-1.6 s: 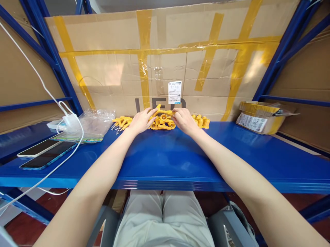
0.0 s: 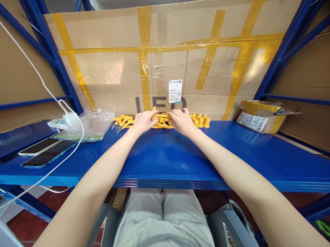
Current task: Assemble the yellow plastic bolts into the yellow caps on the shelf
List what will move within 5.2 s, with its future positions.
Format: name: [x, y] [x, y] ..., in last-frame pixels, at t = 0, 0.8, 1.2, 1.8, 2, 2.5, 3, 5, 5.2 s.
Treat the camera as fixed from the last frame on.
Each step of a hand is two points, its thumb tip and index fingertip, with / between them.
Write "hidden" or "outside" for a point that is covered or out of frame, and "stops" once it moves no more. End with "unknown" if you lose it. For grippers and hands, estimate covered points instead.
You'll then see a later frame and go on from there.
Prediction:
yellow T-handle bolt: [155, 114] [155, 114] [155, 114] [155, 117] [154, 117] [154, 118] [154, 117] [124, 117] [124, 115]
yellow plastic cap: [170, 116] [169, 118] [169, 118] [170, 118] [169, 118] [168, 121] [168, 119] [202, 126] [202, 125]
left hand: [156, 118]/[158, 113] [154, 117]/[156, 113] [155, 118]/[156, 113] [157, 121]/[157, 118] [156, 121]/[157, 118] [154, 122]/[156, 118] [154, 121]/[156, 118] [130, 123]/[130, 118] [131, 124]/[129, 118]
right hand: [170, 118]/[167, 115] [167, 120]/[165, 117] [170, 119]/[167, 117] [174, 117]/[169, 117] [173, 119]/[168, 118] [168, 124]/[167, 121] [171, 120]/[166, 118] [200, 124]/[200, 122] [201, 116]/[204, 112]

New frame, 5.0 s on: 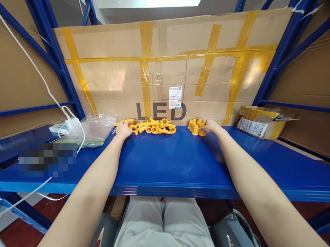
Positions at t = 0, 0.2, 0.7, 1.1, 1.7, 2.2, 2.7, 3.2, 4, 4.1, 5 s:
yellow T-handle bolt: hidden hidden hidden hidden [159, 122] [166, 115] [167, 120] [162, 119] [157, 120] stops
yellow plastic cap: hidden hidden hidden hidden [166, 122] [177, 119] [179, 122] [175, 121] [172, 124] [171, 123] [169, 125]
left hand: [130, 128]/[130, 123] [132, 129]/[129, 123] [131, 130]/[128, 122] [130, 129]/[129, 123] [130, 128]/[129, 122] [126, 127]/[127, 124] [128, 128]/[121, 120] [158, 123]/[157, 112] [158, 123]/[160, 115] [158, 124]/[160, 115] [156, 124]/[157, 116]
right hand: [200, 129]/[201, 128] [201, 122]/[204, 118] [174, 135]/[171, 128] [172, 134]/[168, 127] [165, 127]/[162, 122] [179, 122]/[176, 121] [180, 124]/[177, 120] [176, 123]/[172, 120] [170, 125]/[168, 122] stops

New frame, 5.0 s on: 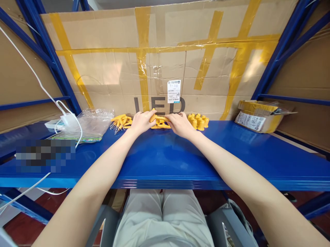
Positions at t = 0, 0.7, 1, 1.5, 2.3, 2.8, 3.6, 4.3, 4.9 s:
yellow T-handle bolt: [154, 115] [153, 117] [144, 112] [124, 110] [117, 118] [114, 121] [114, 121] [114, 121] hidden
yellow plastic cap: [168, 120] [171, 118] [172, 118] [171, 118] [195, 113] [208, 128] stops
left hand: [154, 119]/[156, 111] [154, 119]/[154, 114] [144, 116]/[144, 113] [128, 116]/[128, 110] [127, 123]/[127, 116] [128, 123]/[124, 113] unknown
right hand: [168, 121]/[165, 118] [177, 120]/[171, 118] [176, 119]/[171, 117] [174, 120]/[170, 118] [192, 115]/[195, 114] [209, 125]/[210, 123] [209, 117]/[209, 116] [168, 125]/[163, 116] [162, 126]/[159, 122]

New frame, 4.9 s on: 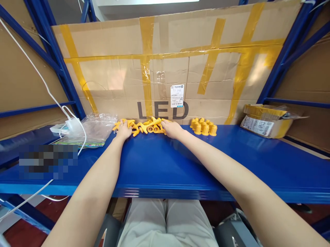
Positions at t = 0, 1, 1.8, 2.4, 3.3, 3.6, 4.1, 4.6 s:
yellow T-handle bolt: hidden [170, 125] [170, 125] [159, 121] [155, 122] [144, 117] [128, 111] [126, 119]
yellow plastic cap: hidden [180, 126] [178, 129] [170, 123] [175, 120] [171, 121] stops
left hand: [131, 126]/[127, 120] [148, 124]/[151, 113] [149, 125]/[153, 116] [153, 121]/[155, 111] [158, 125]/[157, 119] [146, 121]/[149, 117] [131, 120]/[132, 110] [130, 129]/[131, 117]
right hand: [166, 130]/[162, 126] [183, 124]/[178, 123] [176, 131]/[178, 129] [167, 125]/[166, 121] [181, 120]/[175, 118] [172, 123]/[172, 121] stops

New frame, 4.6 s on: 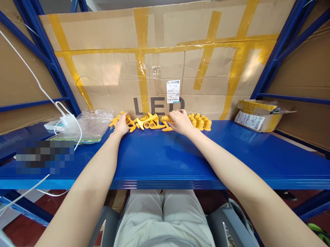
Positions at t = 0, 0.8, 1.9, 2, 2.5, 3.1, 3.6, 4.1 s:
yellow plastic cap: [167, 119] [207, 124] stops
yellow T-handle bolt: hidden [165, 121] [165, 121] [165, 121] [169, 123] [156, 110] [154, 115] [154, 118]
yellow plastic cap: hidden [174, 124] [174, 124] [174, 124] [177, 125] [169, 113] [167, 119] [167, 121]
left hand: [126, 126]/[128, 114] [126, 122]/[127, 115] [128, 120]/[126, 115] [129, 120]/[126, 114] [132, 118]/[131, 111] [156, 120]/[156, 106] [154, 120]/[157, 113] [154, 122]/[156, 116]
right hand: [169, 121]/[168, 119] [202, 125]/[204, 124] [178, 120]/[178, 120] [172, 126]/[171, 121] [176, 128]/[178, 123] [171, 116]/[165, 110] [166, 121]/[166, 118] [166, 122]/[165, 122]

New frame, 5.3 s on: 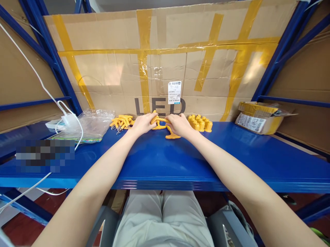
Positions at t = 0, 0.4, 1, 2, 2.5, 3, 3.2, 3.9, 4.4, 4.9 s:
yellow T-handle bolt: [155, 117] [155, 119] [151, 118] [122, 115] [123, 111] [125, 114] [127, 115] [127, 115] hidden hidden
yellow plastic cap: [169, 121] [168, 119] [173, 119] [207, 130] [208, 128] stops
yellow T-handle bolt with cap: [172, 133] [172, 133] [172, 133] [172, 133] [172, 133] [172, 133] [172, 133] [170, 135] [167, 128] [162, 118]
left hand: [154, 122]/[158, 115] [156, 123]/[157, 116] [152, 121]/[153, 116] [125, 120]/[127, 116] [127, 119]/[126, 113] [130, 123]/[129, 116] [129, 122]/[129, 116] [131, 124]/[133, 118] [131, 123]/[133, 120] [161, 122]/[162, 114]
right hand: [168, 122]/[166, 121] [172, 119]/[167, 118] [176, 119]/[172, 118] [206, 128]/[202, 124] [204, 129]/[201, 128] [189, 117]/[188, 117] [180, 126]/[173, 123] [179, 132]/[172, 133] [176, 127]/[173, 128] [171, 121]/[170, 119]

